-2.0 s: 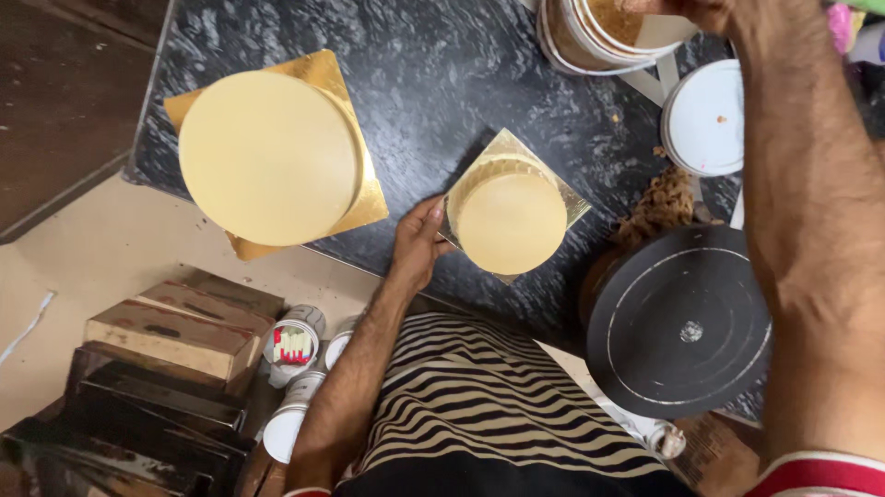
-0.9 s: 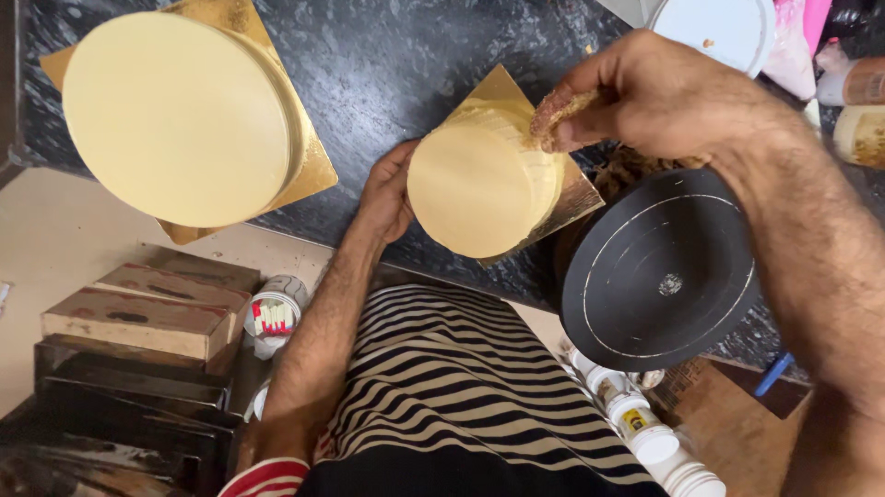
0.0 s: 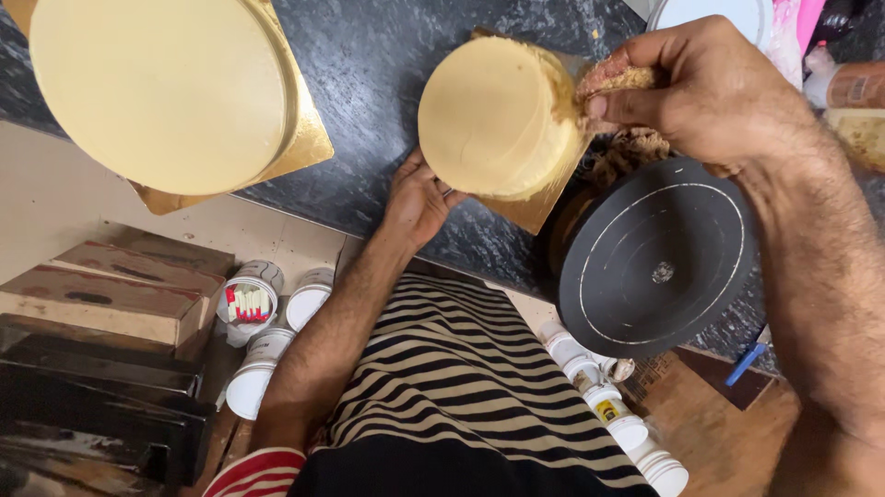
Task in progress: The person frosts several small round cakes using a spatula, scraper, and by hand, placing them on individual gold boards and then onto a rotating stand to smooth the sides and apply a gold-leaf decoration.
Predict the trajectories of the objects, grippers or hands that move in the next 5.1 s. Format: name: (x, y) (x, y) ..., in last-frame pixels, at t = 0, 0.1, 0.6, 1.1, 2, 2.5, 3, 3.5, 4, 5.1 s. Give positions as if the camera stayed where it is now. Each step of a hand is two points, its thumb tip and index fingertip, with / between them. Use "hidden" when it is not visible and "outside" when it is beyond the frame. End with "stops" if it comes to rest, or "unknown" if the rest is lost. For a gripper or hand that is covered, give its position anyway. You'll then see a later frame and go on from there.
small round frosted cake: (495, 117) (495, 113) (502, 93) (500, 71) (490, 131) (495, 116) (501, 103) (494, 80) (540, 98) (496, 139)
small square gold cake board: (514, 135) (514, 130) (528, 107) (508, 84) (511, 126) (514, 126) (528, 116) (499, 92) (518, 93) (516, 146)
handful of golden-brown crumbs: (611, 83) (602, 91) (622, 95) (583, 165) (703, 95) (642, 93) (630, 98) (589, 165) (574, 193) (623, 127)
left hand: (440, 161)/(449, 143) (440, 156)/(448, 140) (443, 158)/(456, 142) (426, 148)/(441, 129) (411, 109)/(442, 103) (422, 143)/(450, 139) (434, 151)/(458, 135) (409, 144)/(438, 122) (405, 143)/(434, 141) (423, 129)/(451, 117)
right hand: (602, 109)/(590, 91) (608, 107)/(591, 87) (601, 113)/(601, 95) (578, 158)/(572, 152) (688, 107)/(678, 92) (636, 98)/(622, 89) (625, 110)/(617, 99) (597, 155)/(590, 142) (576, 172)/(566, 150) (648, 132)/(621, 119)

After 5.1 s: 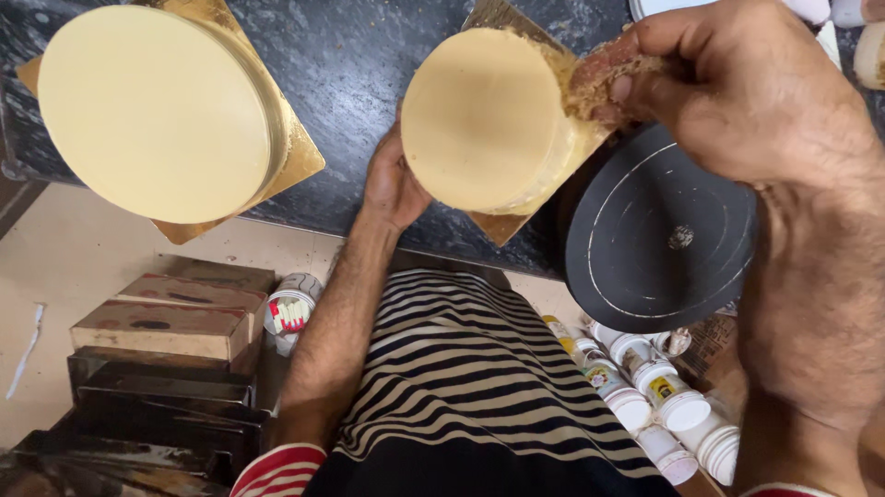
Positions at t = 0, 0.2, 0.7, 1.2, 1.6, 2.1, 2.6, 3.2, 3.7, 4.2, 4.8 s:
small round frosted cake: (487, 120) (496, 109) (498, 78) (500, 33) (513, 80) (480, 108) (487, 94) (483, 64) (477, 31) (458, 56) (429, 51)
small square gold cake board: (509, 124) (516, 117) (522, 95) (502, 43) (504, 82) (496, 112) (504, 108) (506, 84) (485, 52) (436, 65) (411, 64)
handful of golden-brown crumbs: (602, 88) (616, 70) (626, 63) (565, 149) (585, 116) (624, 55) (613, 65) (606, 59) (583, 79) hidden hidden
left hand: (409, 121)/(438, 104) (419, 120)/(446, 101) (422, 124)/(440, 109) (397, 104)/(430, 73) (360, 26)/(426, 19) (396, 97)/(433, 87) (410, 113)/(444, 104) (402, 109)/(431, 91) (385, 104)/(418, 73) (352, 119)/(384, 92) (327, 114)/(359, 83)
right hand: (630, 89)/(599, 79) (623, 89)/(621, 68) (626, 60)/(621, 53) (562, 142)/(560, 132) (586, 149)/(576, 143) (624, 48)/(611, 41) (615, 54)/(609, 54) (623, 60)/(617, 55) (594, 71)/(602, 85) outside outside

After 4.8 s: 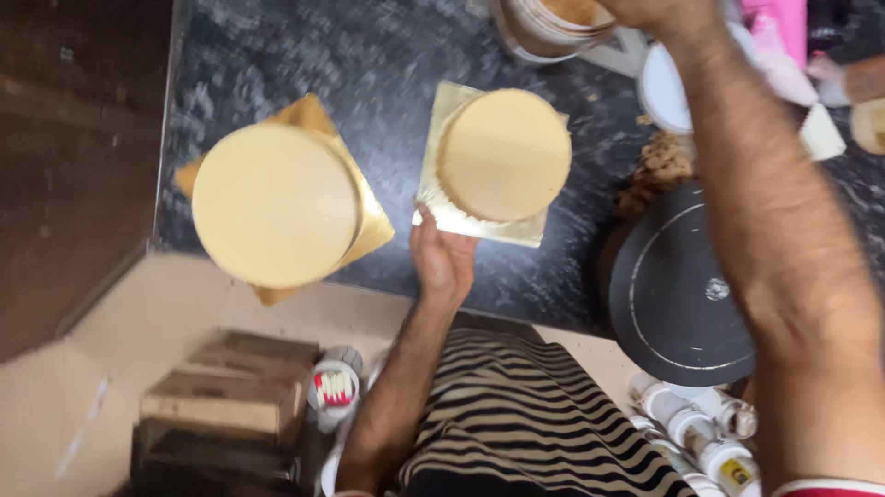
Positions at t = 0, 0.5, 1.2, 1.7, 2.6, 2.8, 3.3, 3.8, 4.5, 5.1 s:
small round frosted cake: (506, 155) (476, 168) (573, 236) (726, 275) (734, 266) (749, 264) (734, 244) (727, 245) (739, 259) (739, 259)
small square gold cake board: (491, 164) (491, 176) (598, 240) (746, 275) (723, 275) (732, 271) (720, 256) (726, 256) (729, 265) (720, 262)
blue-handled metal spatula: outside outside outside outside (828, 329) (809, 345) (780, 345) (850, 372) (840, 374) (791, 359)
black round cake turntable: (714, 287) (714, 287) (714, 287) (714, 287) (714, 287) (714, 287) (714, 287) (714, 287) (743, 286) (731, 280)
left hand: (421, 203)/(444, 178) (418, 215)/(440, 185) (526, 244)/(535, 225) (693, 272)/(688, 256) (659, 277)/(674, 275) (672, 279)/(685, 270) (660, 280)/(669, 258) (667, 276)/(656, 256) (663, 272)/(636, 245) (650, 288)/(628, 255)
right hand: (621, 16)/(614, 24) (573, 3)/outside (764, 337)/(784, 330) (851, 353)/(881, 340) (777, 371)/(797, 356) (766, 388)/(784, 371) (756, 378)/(744, 375) (811, 414)/(815, 387) (824, 407)/(843, 373) (780, 387)/(804, 353)

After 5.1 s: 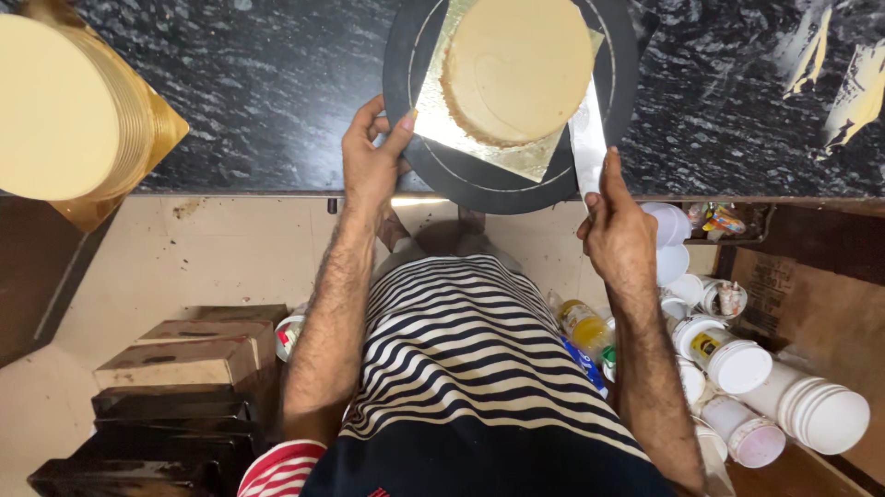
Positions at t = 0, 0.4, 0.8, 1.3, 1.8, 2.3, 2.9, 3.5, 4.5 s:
small round frosted cake: (516, 66) (532, 66) (530, 69) (489, 70) (455, 87) (440, 80) (266, 45) (113, 68) (117, 89)
blue-handled metal spatula: (589, 155) (552, 174) (535, 179) (504, 180) (479, 189) (467, 189) (329, 142) (183, 138) (178, 137)
black round cake turntable: (510, 88) (518, 84) (520, 84) (516, 68) stops
left hand: (412, 119)/(394, 95) (423, 131)/(407, 111) (433, 144)/(419, 132) (360, 123)/(387, 103) (319, 138)/(384, 117) (299, 141)/(368, 118) (144, 152)/(219, 110) (97, 299)/(149, 268) (100, 320)/(136, 293)
right hand: (594, 194)/(614, 147) (551, 206)/(569, 161) (535, 208)/(554, 162) (507, 211)/(518, 162) (485, 222)/(492, 179) (473, 221)/(478, 177) (338, 173)/(329, 128) (181, 159)/(168, 121) (170, 153)/(158, 122)

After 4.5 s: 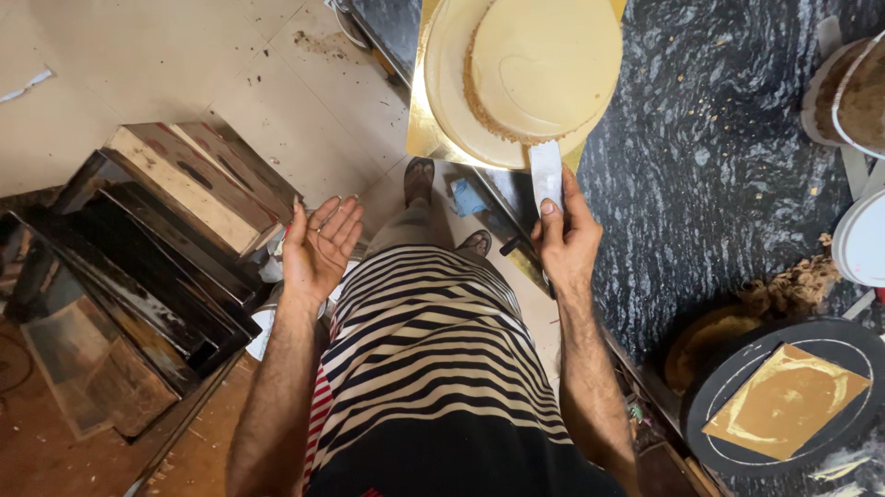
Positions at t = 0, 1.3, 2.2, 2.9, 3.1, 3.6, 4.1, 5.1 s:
small round frosted cake: (543, 62) (539, 83) (552, 81) (556, 122) (553, 106) (543, 77) (513, 51) (513, 51)
small square gold cake board: (785, 402) (785, 402) (785, 402) (785, 402) (785, 402) (785, 402) (785, 402) (750, 396)
blue-handled metal spatula: (546, 171) (546, 183) (562, 201) (564, 245) (563, 228) (553, 208) (539, 221) (717, 491)
black round cake turntable: (785, 398) (785, 398) (785, 398) (785, 398) (785, 398) (785, 398) (785, 398) (748, 389)
left hand: (293, 205)/(337, 200) (312, 204)/(353, 200) (352, 175)/(376, 174) (380, 148)/(401, 151) (360, 142)/(379, 141) (339, 192)/(360, 190) (325, 219)/(351, 216) (655, 406)/(649, 382)
right hand: (548, 204)/(563, 166) (549, 203)/(551, 212) (568, 231)/(566, 242) (563, 253)/(563, 263) (563, 239)/(561, 246) (558, 235)/(554, 239) (553, 272)/(549, 275) outside/(704, 492)

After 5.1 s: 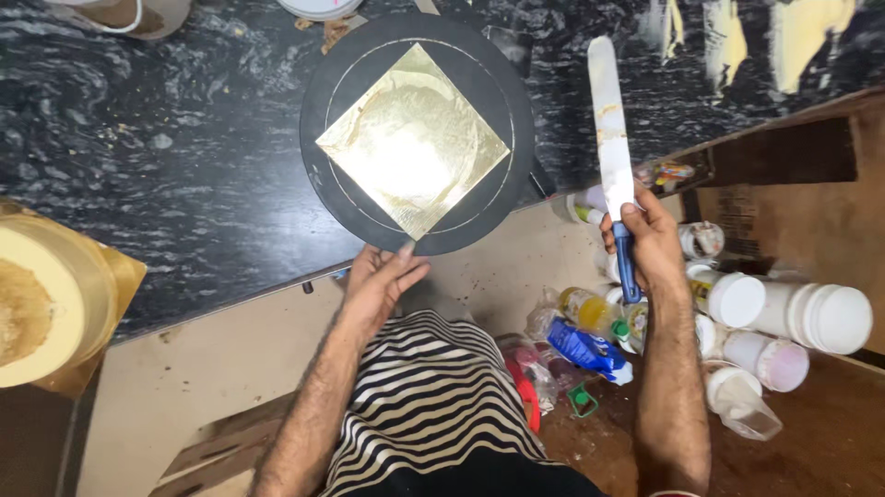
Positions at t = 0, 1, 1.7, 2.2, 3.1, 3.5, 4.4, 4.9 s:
small square gold cake board: (412, 141) (379, 136) stops
blue-handled metal spatula: (614, 168) (626, 125) (595, 168) (644, 131) (633, 122) (601, 137) (594, 174) (671, 98)
black round cake turntable: (416, 135) (399, 129) stops
left hand: (401, 247)/(401, 233) (517, 255)/(502, 233) (491, 265)/(480, 249) (461, 276)/(456, 262) (452, 278)/(449, 264) (453, 277)/(450, 264) (460, 280)/(459, 267) (444, 293)/(442, 278)
right hand: (623, 207)/(618, 182) (628, 194)/(634, 150) (605, 186)/(598, 195) (655, 183)/(659, 151) (641, 183)/(638, 142) (616, 194)/(614, 161) (617, 201)/(614, 167) (679, 150)/(686, 118)

